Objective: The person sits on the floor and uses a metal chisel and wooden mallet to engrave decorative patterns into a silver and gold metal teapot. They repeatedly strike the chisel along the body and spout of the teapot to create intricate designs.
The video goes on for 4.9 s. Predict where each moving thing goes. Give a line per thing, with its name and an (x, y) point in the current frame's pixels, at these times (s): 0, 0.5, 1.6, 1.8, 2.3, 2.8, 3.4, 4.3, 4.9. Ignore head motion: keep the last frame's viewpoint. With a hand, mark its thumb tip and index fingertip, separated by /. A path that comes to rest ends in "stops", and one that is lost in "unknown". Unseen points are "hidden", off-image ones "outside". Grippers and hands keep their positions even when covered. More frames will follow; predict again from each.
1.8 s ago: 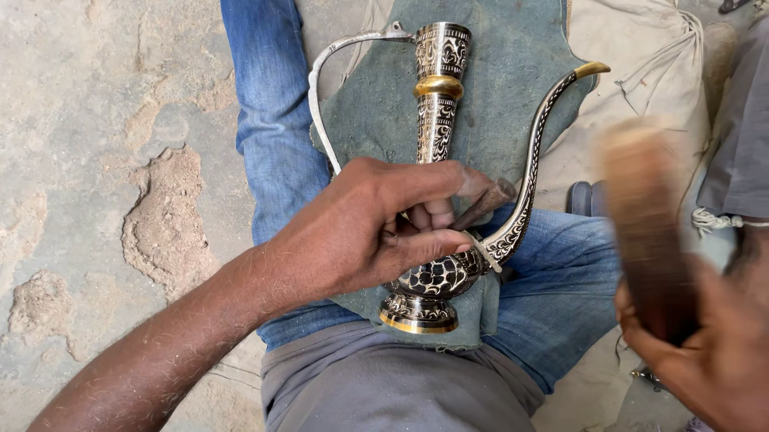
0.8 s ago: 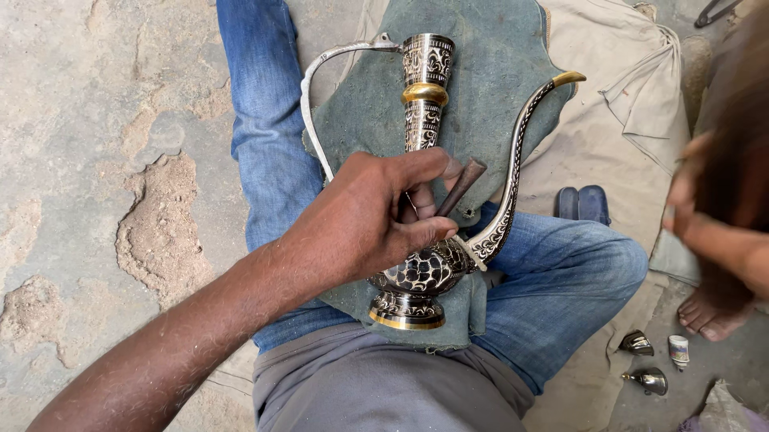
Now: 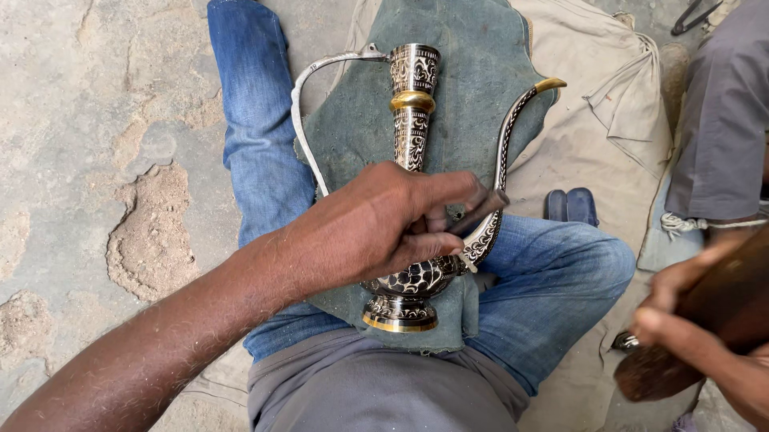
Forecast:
small dark metal chisel: (476, 216) (479, 215) (494, 258) (498, 264) (505, 276) (515, 286) (524, 297) (522, 306) (523, 294)
flat wooden mallet stick: (709, 314) (701, 236) (642, 317) (686, 317) (663, 342) (745, 397) (755, 427) outside (703, 417)
left hand: (459, 250)/(472, 201) (454, 252)/(471, 209) (472, 289)/(510, 242) (473, 295)/(513, 249) (475, 307)/(523, 261) (484, 314)/(535, 273) (491, 320)/(536, 284) (486, 328)/(545, 302) (487, 321)/(510, 291)
right hand: (633, 315)/(644, 311) (615, 316)/(643, 278) (623, 372)/(647, 344) (639, 382)/(644, 351) (618, 392)/(641, 359) (629, 398)/(661, 380) (647, 392)/(678, 385) (593, 406)/(610, 415) (653, 381)/(657, 363)

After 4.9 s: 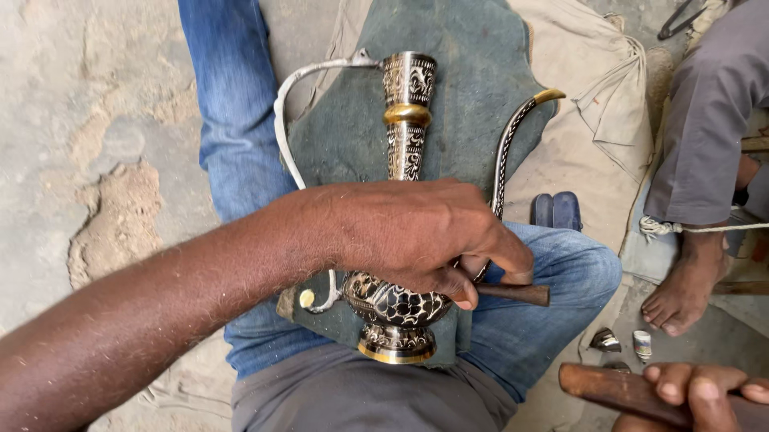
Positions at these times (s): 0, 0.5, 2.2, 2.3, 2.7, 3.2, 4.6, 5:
small dark metal chisel: (509, 293) (402, 208) (249, 158) (223, 189) (258, 229) (361, 236) (390, 253) (395, 257)
flat wooden mallet stick: (667, 398) (498, 312) hidden hidden (609, 327) (601, 215) (486, 202) (499, 220)
left hand: (474, 320)/(497, 288) (410, 251)/(416, 210) (290, 157)/(263, 109) (264, 184)/(244, 154) (281, 258)/(267, 233) (389, 268)/(362, 249) (403, 282)/(391, 236) (407, 289)/(394, 233)
right hand: (623, 365)/(627, 348) (484, 371)/(497, 347) unknown

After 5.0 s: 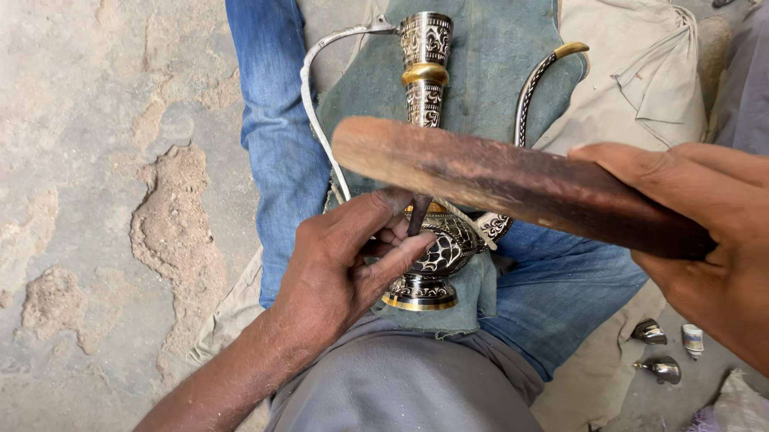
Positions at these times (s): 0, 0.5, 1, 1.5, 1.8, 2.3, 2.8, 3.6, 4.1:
small dark metal chisel: (417, 217) (422, 214) (426, 219) (408, 205) (387, 189) (391, 189) (406, 191) (424, 198) (432, 206)
flat wooden mallet stick: (523, 186) (536, 165) (596, 123) (667, 151) (720, 131) (516, 130) (516, 149) (561, 117) (519, 174)
left hand: (428, 248)/(416, 195) (427, 251)/(424, 196) (434, 255)/(435, 195) (425, 240)/(418, 182) (408, 219)/(384, 186) (408, 219)/(390, 176) (418, 227)/(404, 173) (429, 233)/(422, 184) (437, 241)/(439, 180)
right hand: (607, 225)/(584, 149) (600, 224)/(598, 156) (588, 239)/(591, 169) (620, 275)/(620, 213) (612, 260)/(626, 206) (585, 172)/(556, 97) (587, 191)/(563, 114) (591, 206)/(573, 114) (584, 229)/(572, 143)

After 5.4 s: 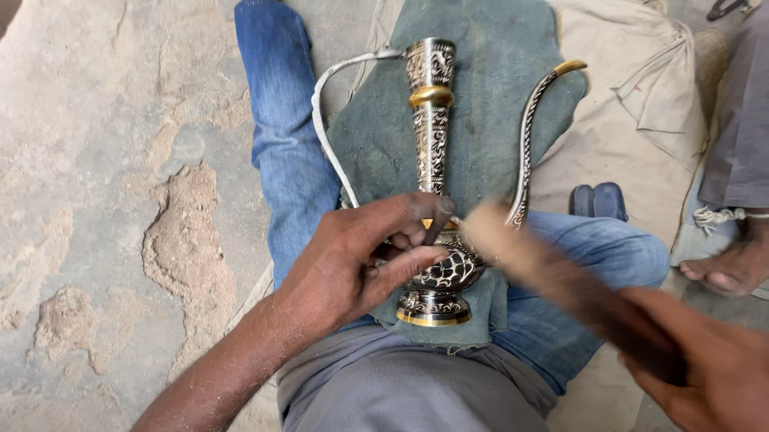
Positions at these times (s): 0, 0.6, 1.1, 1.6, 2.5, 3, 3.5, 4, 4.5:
small dark metal chisel: (436, 226) (442, 223) (456, 230) (462, 239) (474, 250) (478, 254) (479, 256) (432, 191) (435, 192)
flat wooden mallet stick: (574, 292) (603, 170) (699, 193) (621, 250) (654, 266) (742, 277) (650, 281) (731, 186) (640, 83)
left hand: (443, 262)/(447, 204) (445, 259)/(451, 208) (447, 264)/(464, 210) (451, 271)/(473, 218) (453, 281)/(483, 238) (458, 279)/(494, 240) (459, 277)/(496, 242) (439, 232)/(427, 200) (441, 234)/(438, 183)
right hand: (627, 345)/(637, 289) (650, 241)/(659, 187) (676, 274)/(683, 246) (670, 290)/(677, 265) (676, 309)/(684, 289) (675, 305)/(688, 292) (669, 310)/(680, 286) (656, 248)/(661, 242) (645, 158)/(654, 136)

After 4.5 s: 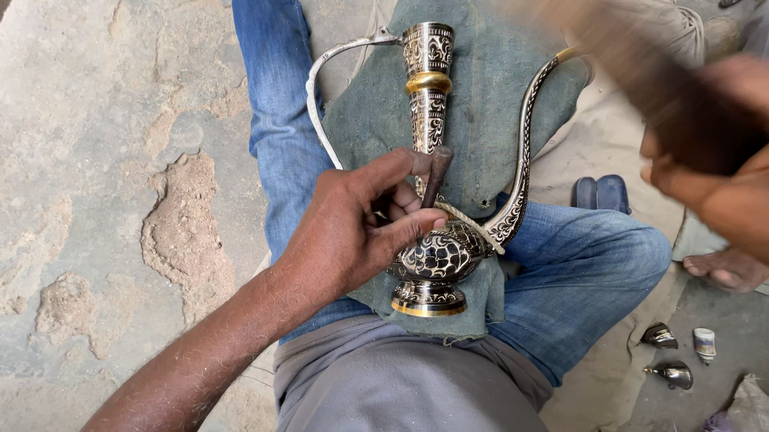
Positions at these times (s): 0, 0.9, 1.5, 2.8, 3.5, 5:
small dark metal chisel: (435, 181) (420, 195) (420, 210) (436, 187) (402, 190) (414, 191)
flat wooden mallet stick: (649, 72) (650, 64) (761, 73) (703, 119) (592, 94) (512, 142)
left hand: (440, 224)/(438, 173) (432, 235)/(421, 189) (434, 237)/(420, 203) (446, 230)/(451, 170) (432, 213)/(396, 210) (434, 219)/(416, 181)
right hand: (651, 150)/(661, 127) (685, 161)/(684, 140) (692, 185)/(706, 165) (694, 218)/(702, 204) (671, 143)/(659, 79) (603, 175)/(531, 94)

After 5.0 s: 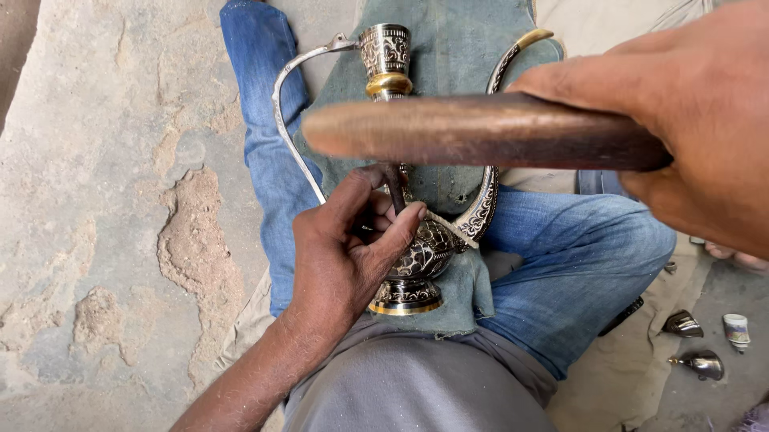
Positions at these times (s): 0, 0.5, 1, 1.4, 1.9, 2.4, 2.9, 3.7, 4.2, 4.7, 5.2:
small dark metal chisel: (395, 190) (395, 187) (396, 187) (391, 189) (394, 189) (404, 181) (440, 179) (453, 185) (267, 228) (325, 202) (488, 213)
flat wooden mallet stick: (487, 132) (474, 107) (590, 58) (587, 60) (526, 125) (683, 35) (632, 123) (752, 92) (538, 219) (509, 221) (665, 270)
left hand: (417, 216)/(397, 179) (418, 219)/(397, 188) (417, 220)/(400, 184) (418, 216)/(391, 208) (421, 218)/(393, 215) (433, 212)/(413, 180) (450, 222)/(421, 199) (465, 227)/(438, 204) (276, 222)/(263, 212) (340, 231)/(331, 224) (474, 249)/(510, 202)
right hand: (585, 158)/(499, 81) (571, 132)/(518, 78) (573, 141)/(507, 86) (591, 149)/(531, 94) (622, 149)/(563, 96) (684, 129)/(654, 81) (671, 209)/(696, 169) (656, 201)/(658, 149) (514, 237)/(521, 209) (483, 236)/(492, 227) (587, 287)/(633, 248)

